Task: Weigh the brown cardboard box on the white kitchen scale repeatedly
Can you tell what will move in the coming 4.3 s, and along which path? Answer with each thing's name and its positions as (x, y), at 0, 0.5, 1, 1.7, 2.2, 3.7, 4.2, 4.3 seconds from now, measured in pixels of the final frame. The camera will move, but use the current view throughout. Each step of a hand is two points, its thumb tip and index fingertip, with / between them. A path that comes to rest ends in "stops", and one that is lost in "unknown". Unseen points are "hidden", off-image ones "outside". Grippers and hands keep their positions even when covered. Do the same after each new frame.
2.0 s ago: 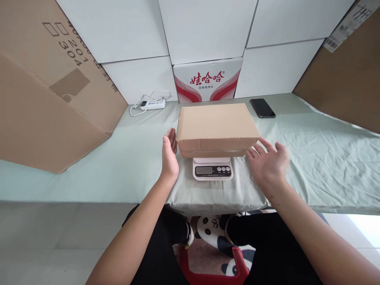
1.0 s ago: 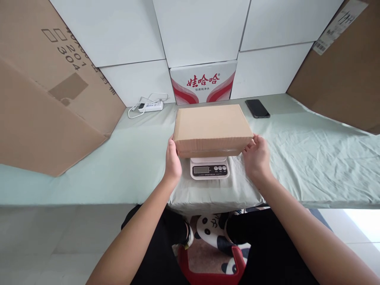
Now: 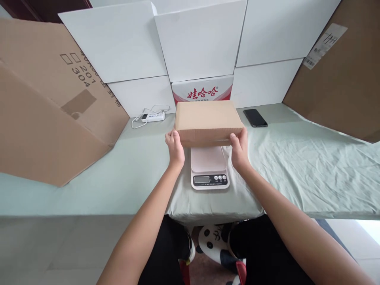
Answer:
small brown cardboard box: (208, 123) (206, 122) (205, 124) (205, 124) (205, 124) (212, 139) stops
right hand: (232, 132)/(232, 123) (225, 128)/(229, 116) (227, 125)/(235, 113) (224, 130)/(230, 116) (221, 131)/(228, 117) (235, 156)/(245, 134) (233, 158)/(241, 138) (233, 158)/(241, 139)

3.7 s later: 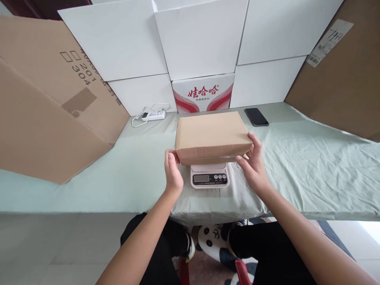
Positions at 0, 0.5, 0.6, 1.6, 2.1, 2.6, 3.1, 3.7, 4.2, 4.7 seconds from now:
left hand: (169, 150)/(177, 157) (168, 151)/(176, 158) (167, 151)/(176, 159) (167, 151)/(175, 158) (159, 149)/(168, 150) (159, 148)/(167, 148) (159, 147)/(169, 146) (160, 146)/(170, 146) stops
right hand: (235, 155)/(245, 133) (232, 157)/(242, 138) (232, 157)/(241, 138) (233, 155)/(241, 139) (242, 152)/(251, 132) (245, 151)/(253, 131) (244, 150)/(248, 133) (242, 150)/(243, 134) stops

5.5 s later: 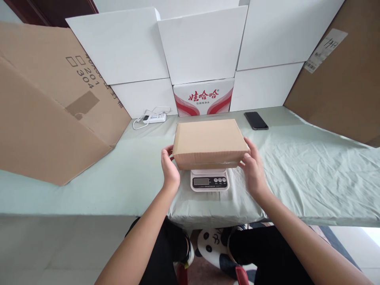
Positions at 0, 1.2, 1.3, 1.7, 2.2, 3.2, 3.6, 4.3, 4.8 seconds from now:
small brown cardboard box: (210, 144) (208, 121) (207, 126) (207, 126) (207, 127) (216, 140) (214, 143) stops
left hand: (161, 148)/(174, 147) (176, 132)/(185, 124) (177, 132)/(185, 126) (172, 133)/(177, 129) (176, 132)/(187, 129) (166, 147)/(176, 156) (169, 146)/(177, 157) (166, 144)/(177, 155) (166, 144)/(176, 155)

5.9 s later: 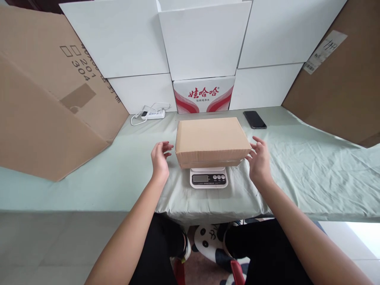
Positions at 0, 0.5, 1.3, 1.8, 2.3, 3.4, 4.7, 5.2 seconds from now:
small brown cardboard box: (212, 142) (212, 142) (211, 134) (206, 120) (207, 126) (206, 118) (213, 141) (211, 141)
left hand: (163, 142)/(167, 144) (171, 142)/(174, 146) (169, 142)/(183, 135) (175, 122)/(183, 118) unknown
right hand: (256, 142)/(252, 138) (258, 140)/(251, 134) (242, 142)/(240, 128) (225, 126)/(232, 111) (225, 129)/(232, 118) (223, 135)/(231, 115) (239, 155)/(247, 140) (239, 155)/(245, 140)

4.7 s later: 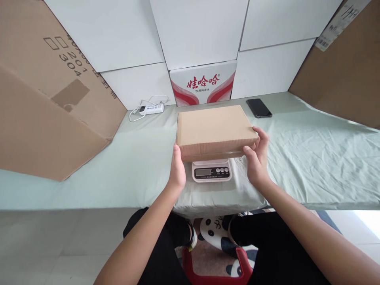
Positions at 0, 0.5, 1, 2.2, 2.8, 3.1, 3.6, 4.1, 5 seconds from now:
small brown cardboard box: (215, 133) (213, 133) (212, 133) (212, 133) (212, 133) (212, 133) (212, 133) (213, 133) (207, 109)
left hand: (172, 142)/(186, 135) (171, 142)/(184, 135) (159, 137)/(170, 130) (156, 137)/(171, 133) (159, 135)/(176, 136) (160, 135)/(178, 137) (163, 134)/(180, 140) (172, 136)/(181, 140) (170, 117)/(184, 118)
right hand: (243, 147)/(251, 129) (243, 146)/(249, 129) (248, 143)/(253, 126) (255, 139)/(255, 125) (256, 138)/(254, 127) (257, 138)/(255, 126) (258, 138)/(255, 127) (246, 142)/(246, 129) (229, 121)/(237, 102)

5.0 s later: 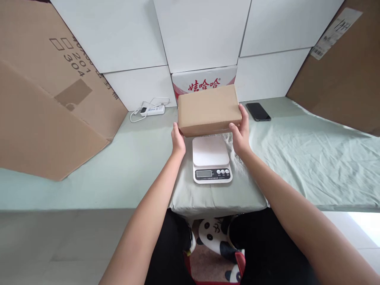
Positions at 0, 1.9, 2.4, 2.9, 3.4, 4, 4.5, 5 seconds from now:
small brown cardboard box: (209, 111) (209, 119) (212, 122) (216, 133) (215, 134) stops
left hand: (172, 119)/(185, 119) (179, 122)/(188, 121) (172, 130)/(183, 132) unknown
right hand: (230, 123)/(237, 105) (228, 124)/(236, 108) (240, 136)/(247, 114) (248, 147)/(251, 127) (248, 148)/(249, 129) (250, 147)/(252, 128) (256, 142)/(252, 125) (247, 140)/(239, 128)

